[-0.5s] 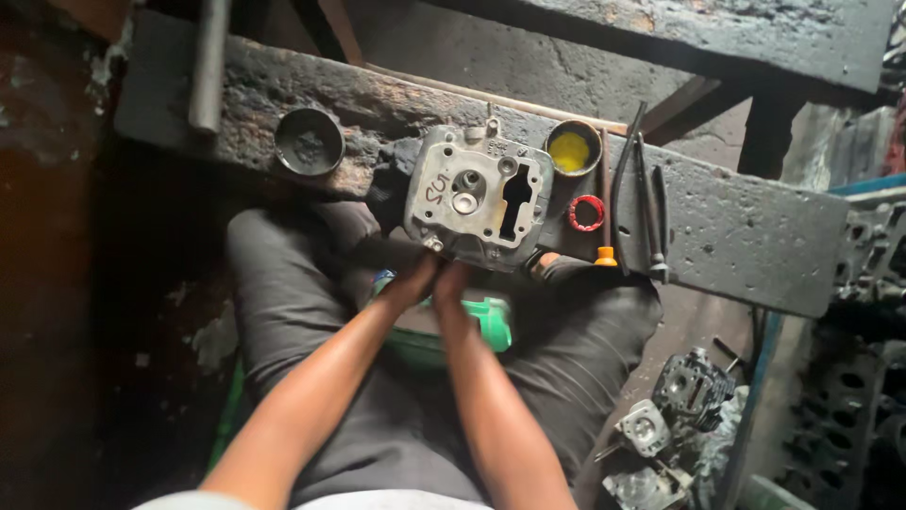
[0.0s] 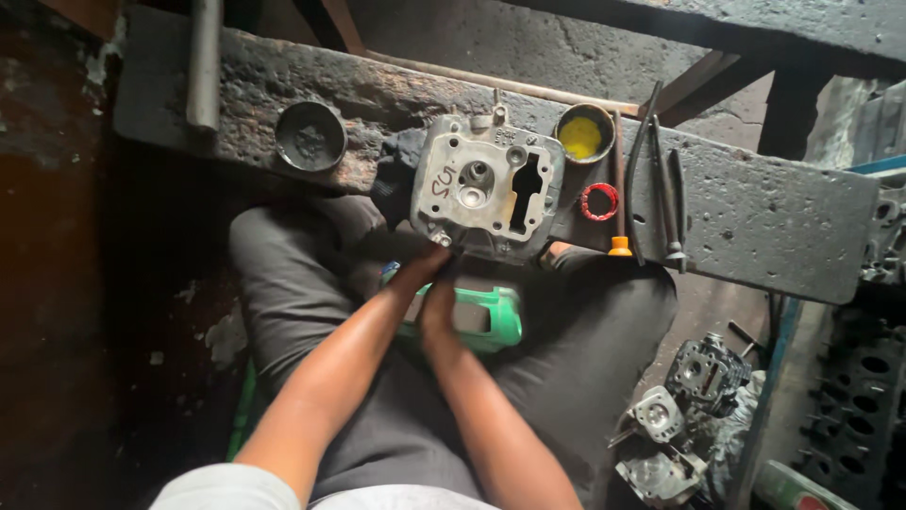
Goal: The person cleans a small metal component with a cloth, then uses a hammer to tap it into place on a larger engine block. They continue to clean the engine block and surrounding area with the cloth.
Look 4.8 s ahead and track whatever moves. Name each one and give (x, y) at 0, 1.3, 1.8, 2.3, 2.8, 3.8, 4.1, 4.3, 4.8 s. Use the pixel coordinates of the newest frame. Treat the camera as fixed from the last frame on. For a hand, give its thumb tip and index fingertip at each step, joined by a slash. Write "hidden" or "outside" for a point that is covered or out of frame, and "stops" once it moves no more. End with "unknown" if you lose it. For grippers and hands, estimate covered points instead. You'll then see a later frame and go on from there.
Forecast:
silver engine valve with round head: (471, 198) (478, 190) (479, 193) (480, 192) (479, 198) (483, 186) (477, 181) (480, 187) (488, 184)
left hand: (455, 228)/(464, 225) (454, 230)/(465, 227) (463, 223)/(469, 225) (457, 224)/(466, 220) (456, 231)/(464, 219) (450, 238)/(458, 236) (453, 228)/(466, 231) (456, 248)/(466, 244) (450, 251)/(455, 248)
right hand: (461, 248)/(447, 236) (472, 238)/(458, 228) (460, 257)/(446, 248) (457, 248)/(440, 240) (453, 253)/(436, 246) (465, 233)/(451, 227) (460, 237)/(445, 232) (471, 235)/(458, 230) (480, 227)/(468, 220)

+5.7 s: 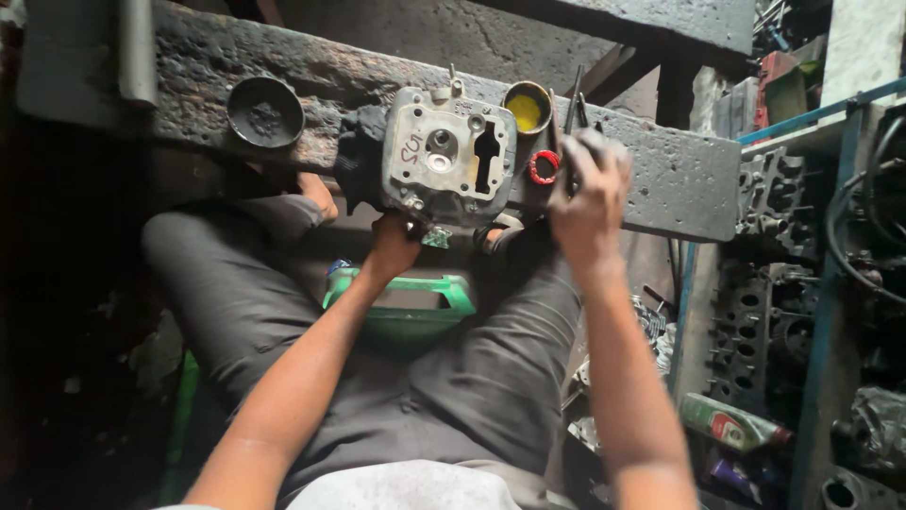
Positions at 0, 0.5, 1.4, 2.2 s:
silver engine valve with round head: (439, 163) (448, 165) (458, 166) (459, 168)
right hand: (565, 162)/(566, 140) (553, 124)/(545, 122) (494, 259)/(472, 167) (458, 245)/(466, 157)

